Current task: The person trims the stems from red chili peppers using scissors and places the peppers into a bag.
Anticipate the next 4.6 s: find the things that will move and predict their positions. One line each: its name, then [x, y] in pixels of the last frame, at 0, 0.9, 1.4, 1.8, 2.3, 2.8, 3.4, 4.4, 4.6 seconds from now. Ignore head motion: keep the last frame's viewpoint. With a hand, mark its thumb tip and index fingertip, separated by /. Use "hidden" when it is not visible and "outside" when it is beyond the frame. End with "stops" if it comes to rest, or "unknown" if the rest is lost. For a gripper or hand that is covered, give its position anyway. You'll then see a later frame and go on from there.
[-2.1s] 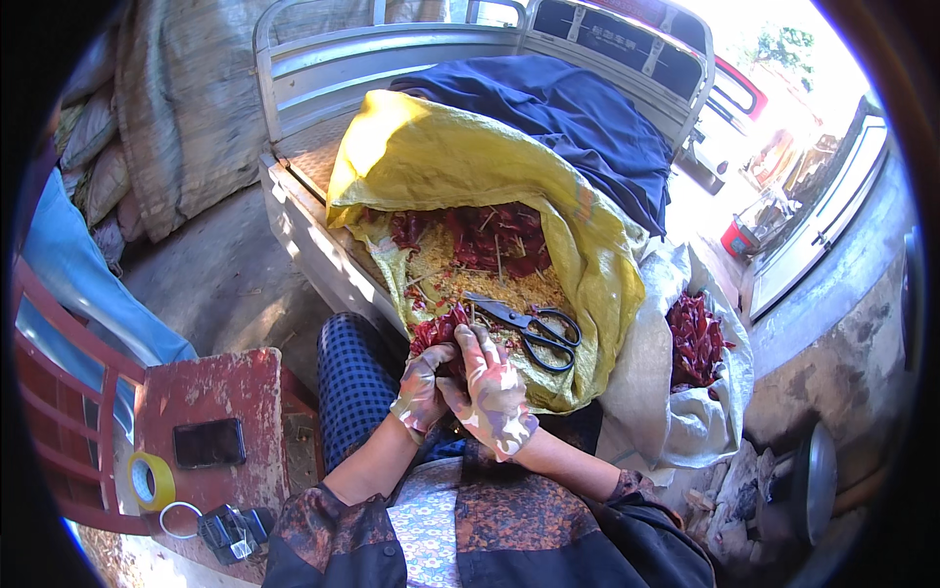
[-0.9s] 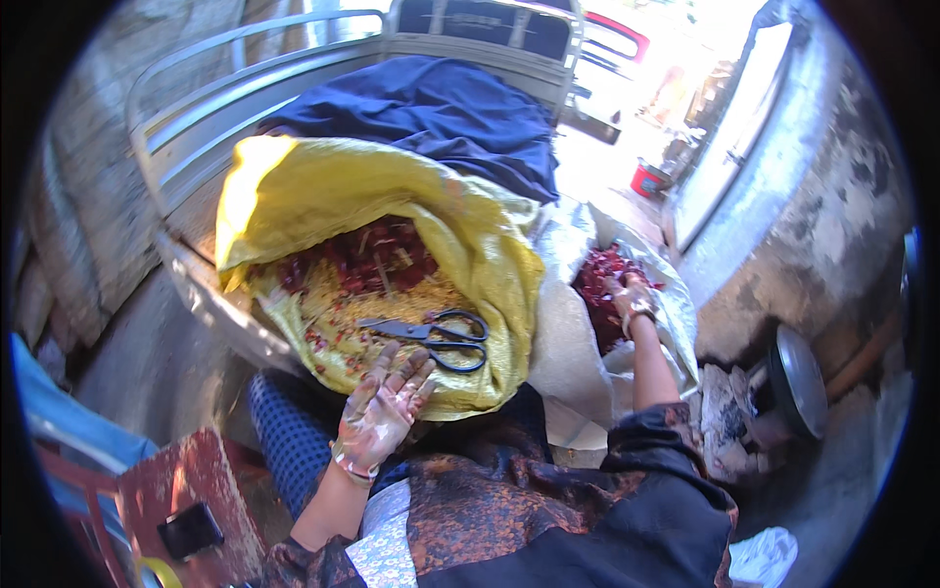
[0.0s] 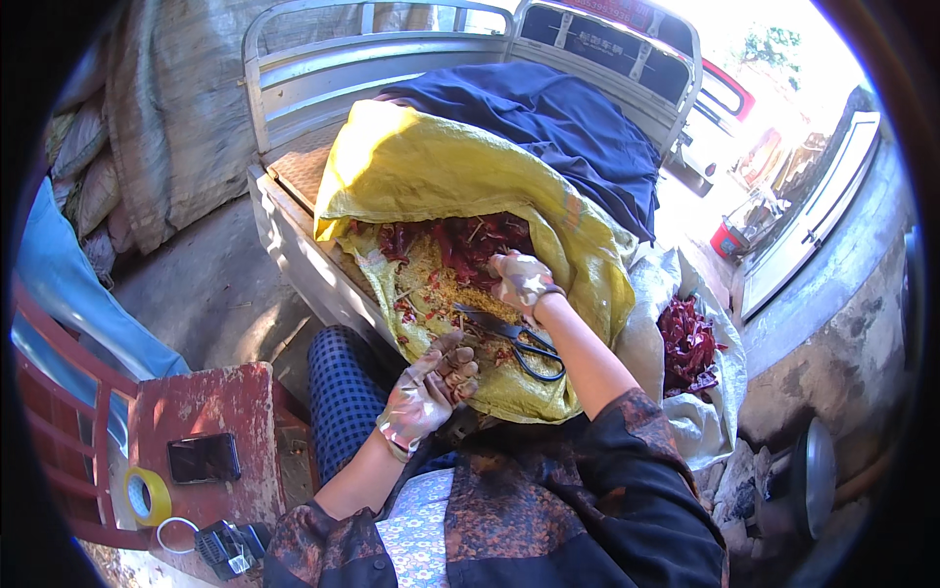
bunch of dried red chili peppers: [479, 270] [480, 264] [459, 347] [444, 341] [446, 351] [437, 350] [414, 346] [399, 358] [392, 357]
left hand: [432, 354]/[454, 337] [437, 355]/[445, 332] [452, 356]/[455, 314] [446, 351]/[447, 331] [446, 357]/[448, 340] [431, 363]/[433, 342] [402, 358]/[414, 345] [396, 354]/[403, 345] [390, 352]/[391, 340]
right hand: [498, 283]/[497, 266] [503, 237]/[497, 237] [457, 323]/[446, 319] [454, 318]/[453, 320] [456, 339]/[453, 332] [444, 330]/[443, 337] [449, 328]/[445, 333] [457, 273]/[450, 271] [470, 328]/[455, 325]

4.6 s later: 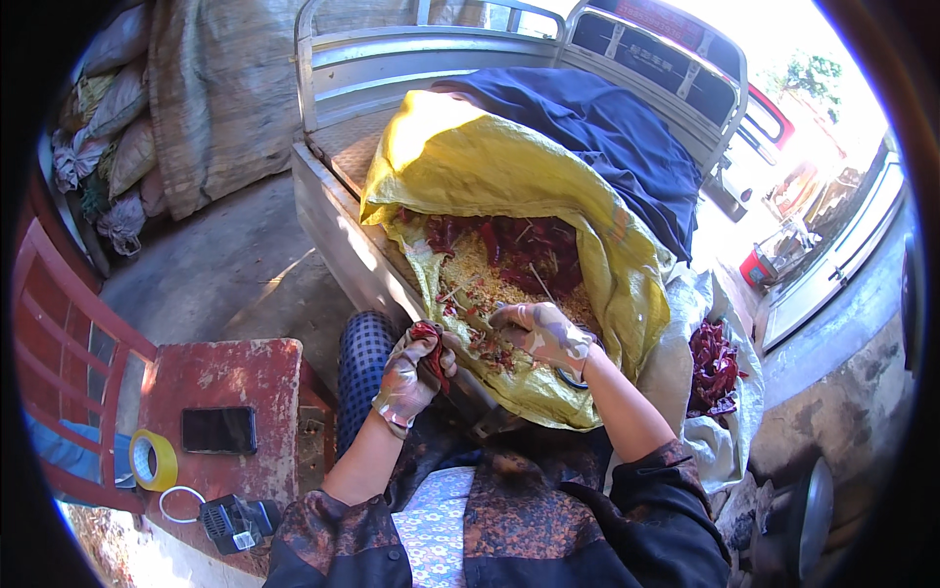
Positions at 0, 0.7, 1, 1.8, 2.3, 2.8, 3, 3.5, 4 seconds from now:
bunch of dried red chili peppers: [430, 348] [441, 358] [444, 368] [470, 366] [473, 363] [480, 355] [480, 356] [485, 361] [487, 374]
dried red chili pepper: hidden [520, 266] [513, 288] [502, 316] [498, 338] hidden hidden hidden hidden
left hand: [429, 343]/[432, 331] [443, 346]/[450, 340] [434, 330]/[459, 335] [479, 332]/[489, 334] [484, 357]/[498, 350] [497, 374]/[501, 358] [490, 372]/[500, 356] [502, 372]/[513, 370] [494, 395]/[504, 390]
right hand: [510, 328]/[495, 324] [546, 279]/[537, 268] [537, 299]/[522, 292] [567, 283]/[552, 261] [519, 331]/[513, 317] [500, 349]/[492, 338] [504, 351]/[497, 338] [518, 365]/[507, 348] [513, 369]/[503, 363]

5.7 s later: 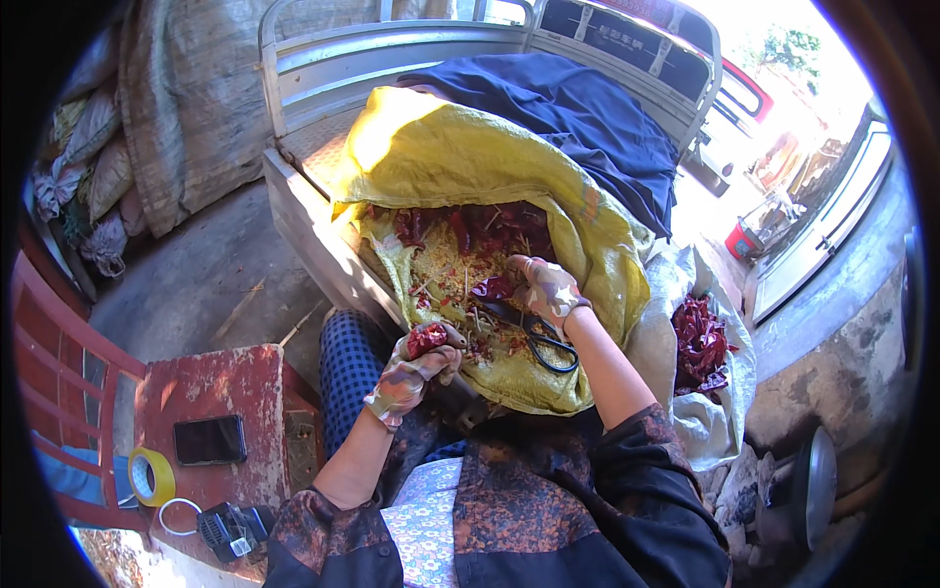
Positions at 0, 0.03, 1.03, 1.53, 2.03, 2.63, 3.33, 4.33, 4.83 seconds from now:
bunch of dried red chili peppers: [427, 340] [427, 339] [458, 347] [446, 341] [452, 346] [448, 350] [426, 348] stops
dried red chili pepper: [495, 288] [495, 288] [469, 341] hidden hidden hidden hidden hidden hidden
left hand: [449, 359]/[454, 343] [449, 359]/[454, 343] [464, 364]/[464, 328] [455, 356]/[459, 331] [452, 361]/[464, 340] [447, 360]/[454, 340] [433, 367]/[441, 337] [436, 359]/[441, 337] [434, 361]/[436, 329]
right hand: [525, 290]/[516, 264] [525, 291]/[514, 264] [492, 338]/[482, 334] [482, 346]/[473, 324] [483, 353]/[476, 338] [472, 325]/[470, 333] [488, 388]/[491, 382] [458, 363]/[460, 349] [473, 330]/[476, 331]

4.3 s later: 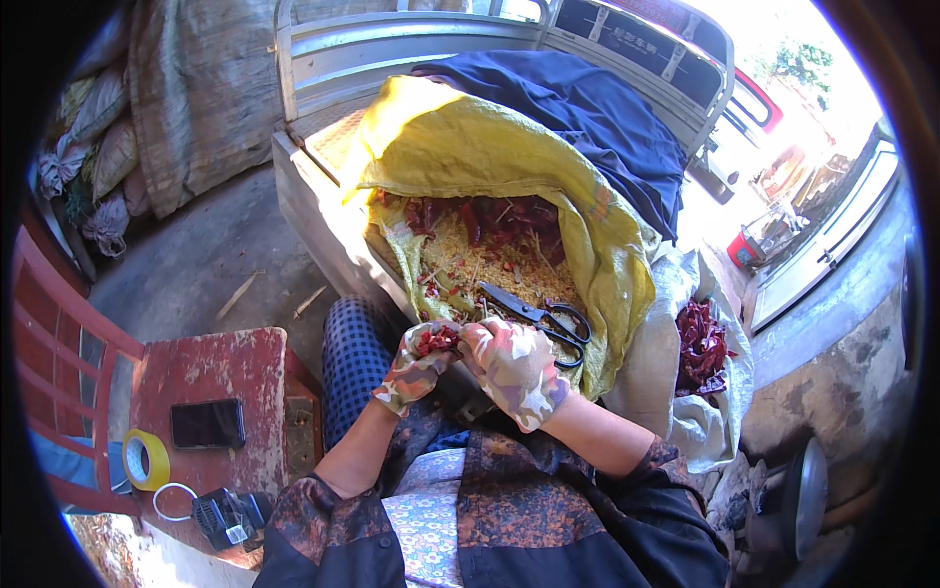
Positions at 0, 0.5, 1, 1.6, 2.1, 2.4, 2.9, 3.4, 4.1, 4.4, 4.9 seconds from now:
bunch of dried red chili peppers: [438, 341] [439, 338] [424, 332] [414, 332] [410, 330] [415, 329] [414, 331] [414, 335] [421, 341] [423, 338] [439, 335]
bright red chili pepper: hidden hidden hidden hidden hidden hidden hidden hidden [518, 231] [504, 265] [451, 372]
left hand: [442, 349]/[447, 328] [440, 351]/[443, 319] [429, 348]/[435, 325] [420, 341]/[431, 329] [416, 339]/[425, 325] [430, 348]/[433, 331] [432, 345]/[427, 336] [431, 344]/[431, 335] [435, 344]/[440, 343] [427, 327]/[439, 328] [445, 336]/[461, 330]
right hand: [466, 353]/[469, 339] [482, 322]/[485, 323] [505, 309]/[502, 301] [516, 259]/[515, 262] [537, 258]/[533, 258] [537, 242]/[541, 238] [566, 240]/[570, 241] [551, 270]/[563, 258] [531, 229]/[531, 221] [519, 269]/[517, 253] [469, 368]/[455, 353]

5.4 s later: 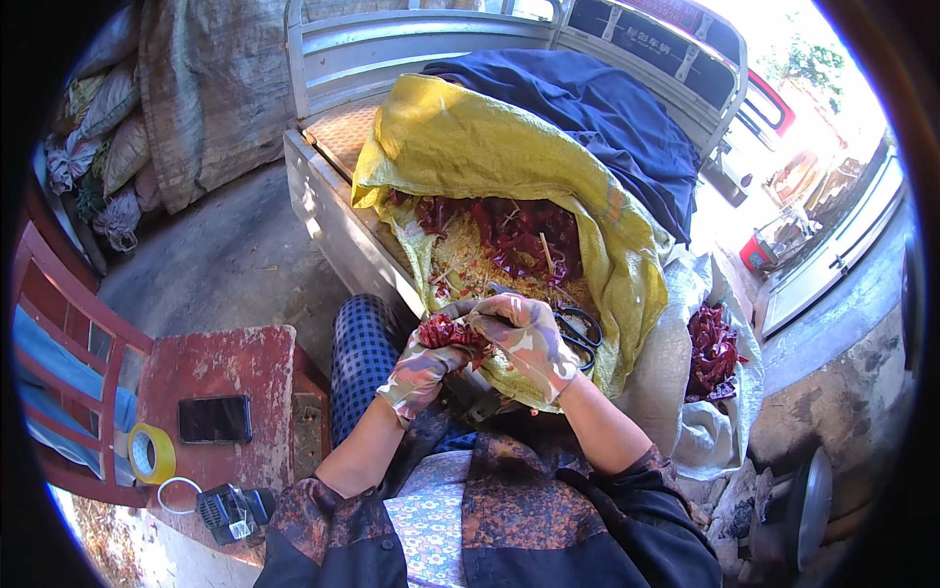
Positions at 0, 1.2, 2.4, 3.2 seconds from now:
bunch of dried red chili peppers: [449, 335] [452, 344] [425, 332] [413, 329]
left hand: [469, 359]/[477, 313] [467, 364]/[472, 331] [446, 344]/[447, 337] [427, 333]/[434, 328]
right hand: [481, 322]/[474, 320] [488, 315]/[485, 322] [526, 265]/[527, 272] [515, 267]/[523, 265]

